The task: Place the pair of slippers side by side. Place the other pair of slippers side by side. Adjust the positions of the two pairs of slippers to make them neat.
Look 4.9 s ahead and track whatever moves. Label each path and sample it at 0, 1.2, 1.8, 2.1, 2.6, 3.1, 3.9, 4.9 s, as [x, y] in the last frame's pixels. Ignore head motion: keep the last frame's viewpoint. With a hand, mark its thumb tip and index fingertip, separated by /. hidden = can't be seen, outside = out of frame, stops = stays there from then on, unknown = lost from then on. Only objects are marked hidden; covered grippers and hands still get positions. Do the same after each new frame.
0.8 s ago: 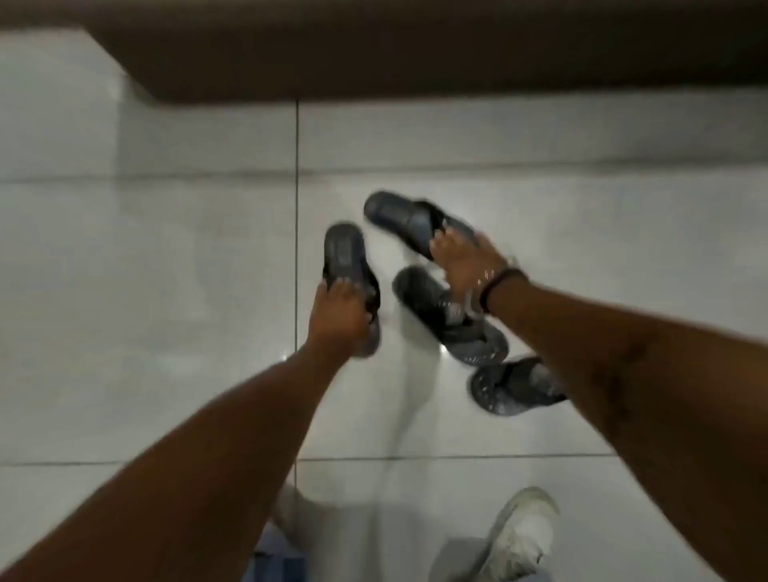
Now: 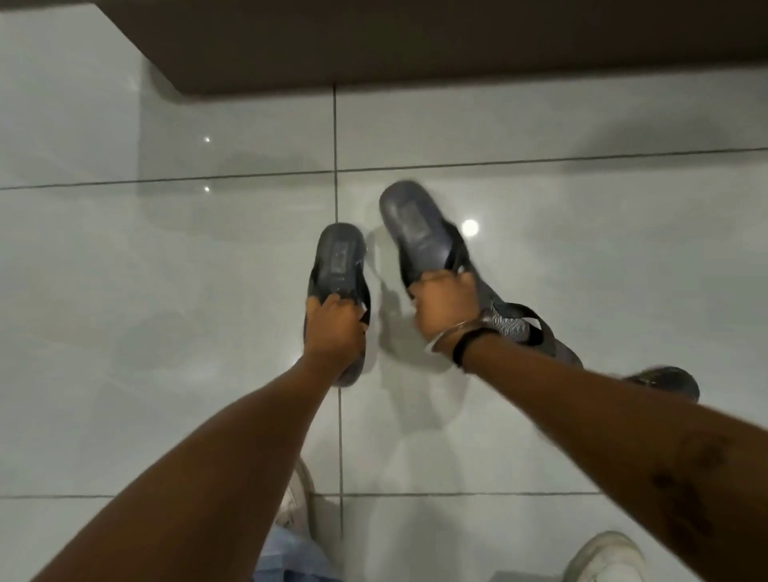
dark flip-flop with heel label: [338, 302] [332, 315] [332, 315] [332, 315] [325, 310] [310, 269] [318, 242] [344, 248]
dark flip-flop with heel label: [430, 258] [388, 308] [388, 308] [388, 308] [396, 308] [369, 268] [373, 237] [390, 240]
black patterned flip-flop: [520, 332] [515, 333] [572, 344] [573, 334] [573, 334] [573, 334] [573, 334] [613, 262]
black patterned flip-flop: [648, 384] [648, 401] [642, 341] [639, 327] [639, 327] [639, 327] [639, 327] [676, 254]
left hand: [359, 320]/[358, 321] [551, 347]/[543, 346] [616, 365]/[606, 369] [466, 302]/[459, 314] [362, 313]/[362, 314] [337, 264]/[331, 256] [356, 234]/[338, 231] [528, 313]/[511, 282]
right hand: [422, 305]/[415, 300] [611, 404]/[605, 400] [643, 374]/[633, 355] [535, 345]/[540, 301] [435, 333]/[458, 288] [431, 325]/[434, 276] [444, 317]/[435, 282] [641, 260]/[654, 261]

